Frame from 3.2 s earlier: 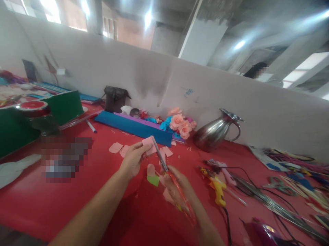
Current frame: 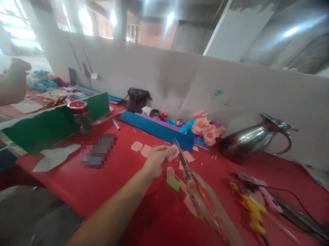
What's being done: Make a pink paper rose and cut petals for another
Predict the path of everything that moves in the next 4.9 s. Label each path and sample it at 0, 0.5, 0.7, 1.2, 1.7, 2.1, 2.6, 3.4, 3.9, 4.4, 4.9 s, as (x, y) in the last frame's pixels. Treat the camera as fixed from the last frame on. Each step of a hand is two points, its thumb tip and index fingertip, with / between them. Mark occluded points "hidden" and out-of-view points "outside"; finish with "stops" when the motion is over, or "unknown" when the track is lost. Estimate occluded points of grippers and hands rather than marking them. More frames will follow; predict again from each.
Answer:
left hand: (177, 147)/(173, 153) (179, 150)/(173, 156) (179, 151)/(174, 157) (178, 152)/(175, 158) (177, 151)/(175, 154) (177, 153)/(176, 153) (179, 154)/(178, 155) (178, 149)/(175, 151) (176, 151)/(175, 153) stops
right hand: (188, 177)/(184, 179) (188, 178)/(184, 177) (189, 179)/(185, 179) (190, 181)/(184, 183) (189, 179)/(185, 182) (189, 182)/(184, 179) (191, 182)/(186, 182) (189, 179)/(184, 183) (189, 184)/(184, 181) stops

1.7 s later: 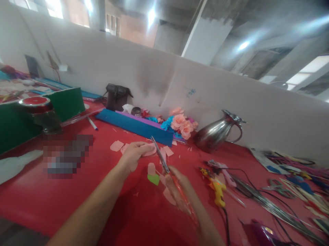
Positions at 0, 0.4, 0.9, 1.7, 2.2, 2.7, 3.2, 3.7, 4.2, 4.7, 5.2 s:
yellow-handled scissors: (170, 174) (169, 174) (170, 174) (170, 174) (170, 174) (170, 174) (170, 174) (170, 174) (169, 174) (183, 169) (186, 169)
folded pink paper piece: (149, 150) (149, 149) (151, 150) (149, 144) (150, 146) (151, 147) (150, 147) (151, 146) (150, 147) (154, 150) (161, 158)
left hand: (155, 146)/(154, 149) (155, 148)/(155, 148) (157, 149)/(156, 150) (155, 144)/(154, 146) (154, 146)/(153, 148) (156, 147)/(155, 148) (155, 147)/(154, 149) (155, 144)/(152, 148) (154, 145)/(152, 147) (156, 152)/(159, 152) (163, 160)/(166, 157)
right hand: (165, 171)/(162, 175) (165, 174)/(162, 172) (166, 173)/(163, 175) (164, 172)/(162, 175) (165, 175)/(162, 173) (165, 174)/(162, 174) (165, 174)/(161, 177) (165, 172)/(163, 176) (163, 171)/(163, 179) (179, 169)/(182, 171) (178, 169)/(178, 163)

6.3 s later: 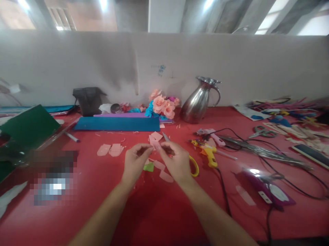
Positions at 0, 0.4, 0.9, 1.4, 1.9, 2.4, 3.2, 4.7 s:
folded pink paper piece: (156, 146) (155, 146) (155, 148) (154, 148) (154, 149) (155, 149) (156, 147) (124, 148)
left hand: (153, 148)/(152, 147) (153, 149)/(154, 149) (154, 150)/(155, 151) (153, 150)/(154, 152) (152, 151)/(154, 152) (154, 151)/(156, 150) (150, 147)/(152, 147) (127, 152)/(127, 150)
right hand: (159, 148)/(158, 149) (158, 151)/(155, 148) (158, 150)/(156, 151) (159, 150)/(157, 152) (159, 152)/(157, 154) (156, 152)/(158, 152) (159, 147)/(160, 148) (153, 154)/(152, 151)

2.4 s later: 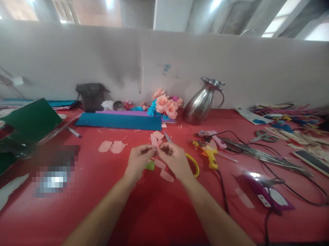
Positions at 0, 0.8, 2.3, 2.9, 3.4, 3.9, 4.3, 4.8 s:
folded pink paper piece: (157, 148) (158, 146) (125, 145) (120, 147) (118, 146) stops
left hand: (156, 150)/(158, 149) (152, 146)/(154, 145) (129, 149)/(128, 147) (114, 145)/(118, 144) (111, 143)/(116, 144) (97, 142)/(101, 139) (103, 141)/(107, 139) (101, 141)/(105, 138)
right hand: (159, 151)/(160, 151) (162, 146)/(162, 147) (155, 153)/(154, 150) (142, 163)/(138, 155) (142, 159)/(139, 153) (128, 147)/(128, 148) (124, 147)/(125, 148) (132, 144)/(131, 145)

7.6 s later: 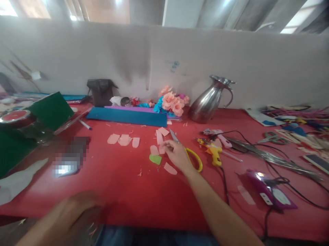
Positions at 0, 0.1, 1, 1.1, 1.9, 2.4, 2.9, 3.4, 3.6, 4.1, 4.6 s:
pink paper petal: (154, 150) (154, 150) (158, 148) (158, 148) (134, 141) hidden hidden hidden hidden hidden hidden
pink paper petal: (162, 149) (163, 149) (164, 145) (167, 141) (140, 141) (137, 137) (129, 137) hidden hidden hidden hidden
right hand: (167, 148)/(162, 146) (167, 148)/(163, 145) (166, 143)/(164, 146) (170, 141)/(168, 144) (145, 136)/(140, 137) (140, 132)/(140, 133) (130, 133)/(130, 135) (133, 129)/(131, 127) (141, 128)/(139, 127) (172, 162)/(172, 164) (174, 169)/(172, 172)

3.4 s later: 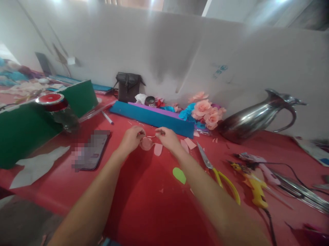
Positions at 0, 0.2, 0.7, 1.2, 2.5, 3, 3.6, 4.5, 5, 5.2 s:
long pink paper petal: (198, 194) (198, 194) (198, 194) (196, 194) (176, 157) (185, 166) (185, 171) (175, 161) stops
left hand: (141, 136)/(144, 137) (140, 139)/(144, 142) (146, 136)/(149, 136) (178, 178)/(179, 179) (180, 157)/(177, 151) (185, 165)/(182, 162) (182, 169)/(188, 169) (171, 151)/(176, 146) (167, 150)/(172, 150) (165, 148)/(170, 147)
right hand: (157, 134)/(155, 132) (167, 136)/(165, 134) (205, 190)/(203, 192) (204, 198)/(200, 201) (195, 168)/(197, 168) (188, 166)/(188, 168) (187, 169)/(188, 169) (189, 156)/(189, 158) (191, 156)/(192, 157) (188, 158)/(188, 159)

